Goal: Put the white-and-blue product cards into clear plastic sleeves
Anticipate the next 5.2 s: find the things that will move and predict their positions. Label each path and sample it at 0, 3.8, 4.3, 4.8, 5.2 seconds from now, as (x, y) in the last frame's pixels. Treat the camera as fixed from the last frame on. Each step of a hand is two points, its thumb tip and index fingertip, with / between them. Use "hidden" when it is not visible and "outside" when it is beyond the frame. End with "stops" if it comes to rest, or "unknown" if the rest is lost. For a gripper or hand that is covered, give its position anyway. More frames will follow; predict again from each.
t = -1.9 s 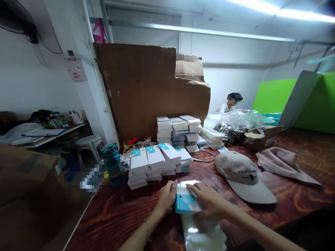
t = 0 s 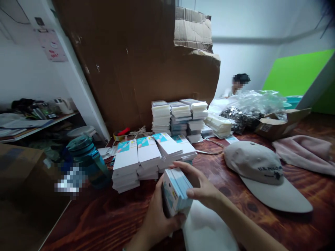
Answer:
stack of white-and-blue product cards: (177, 193) (165, 208) (165, 212) (166, 215) (166, 218)
left hand: (181, 215)/(167, 176) (175, 211)/(158, 184) (173, 214)/(166, 193) (176, 226)/(171, 200) (174, 226)/(173, 202)

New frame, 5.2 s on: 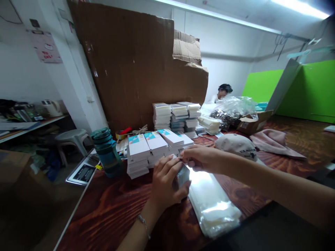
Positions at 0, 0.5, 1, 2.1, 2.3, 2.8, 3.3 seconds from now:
stack of white-and-blue product cards: (181, 177) (181, 176) (182, 175) (181, 172) (179, 171) (175, 172) (174, 173)
yellow rubber band: hidden (178, 160) (177, 163) (165, 174) (164, 173) (162, 170) (159, 169)
left hand: (187, 182)/(185, 165) (188, 184)/(184, 164) (187, 181)/(184, 163) (189, 185)/(176, 157) (184, 180)/(170, 157) (183, 179)/(168, 155) (176, 186)/(167, 151)
right hand: (178, 155)/(184, 159) (176, 151)/(179, 151) (173, 153)/(173, 147) (178, 181)/(172, 161) (178, 180)/(170, 164) (176, 183)/(169, 167) (176, 180)/(168, 170)

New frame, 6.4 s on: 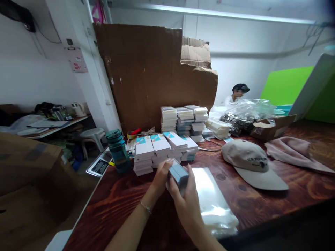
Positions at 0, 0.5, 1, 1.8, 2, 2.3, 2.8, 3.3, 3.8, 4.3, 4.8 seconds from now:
stack of white-and-blue product cards: (178, 176) (167, 173) (168, 169) (169, 170) (169, 168) (169, 167) (170, 168) (171, 168) (172, 168) stops
left hand: (173, 159)/(176, 166) (157, 160)/(162, 167) (157, 160)/(162, 157) (164, 162)/(165, 163) (163, 162)/(165, 162) (163, 162)/(166, 162) (164, 161)/(166, 162) (165, 161)/(166, 162) (167, 161)/(167, 161) (169, 162)/(169, 162) (169, 164)/(169, 164)
right hand: (175, 180)/(188, 165) (168, 169)/(171, 162) (173, 160)/(171, 152) (179, 177)/(175, 169) (180, 176)/(176, 163) (184, 179)/(179, 160) (184, 177)/(181, 156) (183, 180)/(178, 159) (181, 189)/(177, 165) (181, 189)/(182, 178) (182, 182)/(182, 173)

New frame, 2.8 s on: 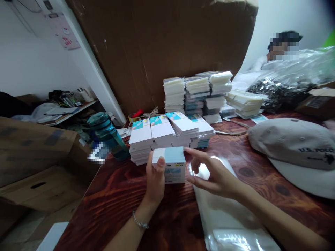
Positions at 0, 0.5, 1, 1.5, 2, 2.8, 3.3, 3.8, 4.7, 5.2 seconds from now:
stack of white-and-blue product cards: (170, 165) (169, 166) (172, 166) (172, 166) (172, 167) (173, 171) (176, 186) (174, 189) (177, 186) (188, 189)
left hand: (159, 156)/(165, 155) (160, 157)/(164, 155) (163, 158)/(166, 155) (166, 159)/(169, 156) (166, 163)/(168, 159) (169, 165)/(168, 161) (169, 152)/(174, 158) (172, 153)/(177, 161) (171, 152)/(178, 159) (175, 155)/(185, 158)
right hand: (190, 179)/(186, 149) (188, 181)/(182, 152) (185, 192)/(180, 158) (185, 191)/(188, 175) (187, 182)/(188, 168) (187, 174)/(184, 161) (189, 172)/(186, 165) (188, 171)/(189, 168) (188, 170)/(187, 160) (188, 172)/(187, 155)

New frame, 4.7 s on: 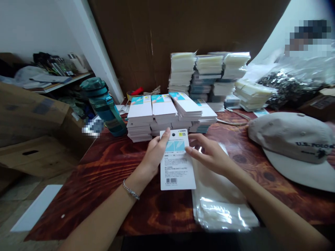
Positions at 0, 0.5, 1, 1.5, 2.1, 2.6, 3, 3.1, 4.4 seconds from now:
stack of white-and-blue product cards: (176, 159) (187, 163) (251, 140) (278, 193) (269, 197) stops
white-and-blue product card: hidden hidden hidden hidden hidden (283, 175) (238, 241) (230, 247) (215, 172)
clear plastic sleeve: hidden hidden hidden hidden (201, 166) (199, 167) (181, 158) (182, 158) (205, 166)
left hand: (171, 129)/(176, 138) (175, 132)/(184, 139) (207, 171)/(188, 146) (197, 166)/(191, 156) (194, 158)/(191, 163) (195, 155)/(196, 153) (194, 158)/(197, 158) (194, 157)/(197, 160) (199, 160)/(206, 165)
right hand: (186, 149)/(185, 140) (187, 150)/(186, 136) (243, 128)/(233, 123) (265, 165)/(255, 161) (275, 199)/(273, 191) (306, 196)/(297, 182) (275, 232)/(256, 213) (255, 231)/(242, 218) (247, 201)/(248, 203)

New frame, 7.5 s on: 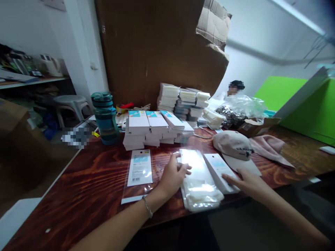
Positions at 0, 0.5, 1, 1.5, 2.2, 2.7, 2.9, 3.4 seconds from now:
white-and-blue product card: (222, 171) (225, 167) (213, 189) (210, 174) (212, 176) (200, 165) (197, 159) (193, 156)
clear plastic sleeve: (189, 169) (184, 157) (181, 161) (184, 157) (184, 155) (193, 160) (195, 158) (192, 157)
left hand: (189, 163)/(185, 158) (187, 160)/(184, 158) (185, 156)/(190, 157) (188, 156)/(199, 162) (191, 158)/(200, 166) (191, 160)/(198, 164) (198, 165)/(204, 171) (203, 176)/(207, 182)
right hand: (223, 172)/(233, 176) (233, 169)/(237, 171) (217, 176)/(215, 183) (218, 168)/(217, 176) (222, 168)/(218, 172) (219, 181)/(219, 188) (214, 177)/(214, 183) (211, 177)/(207, 177)

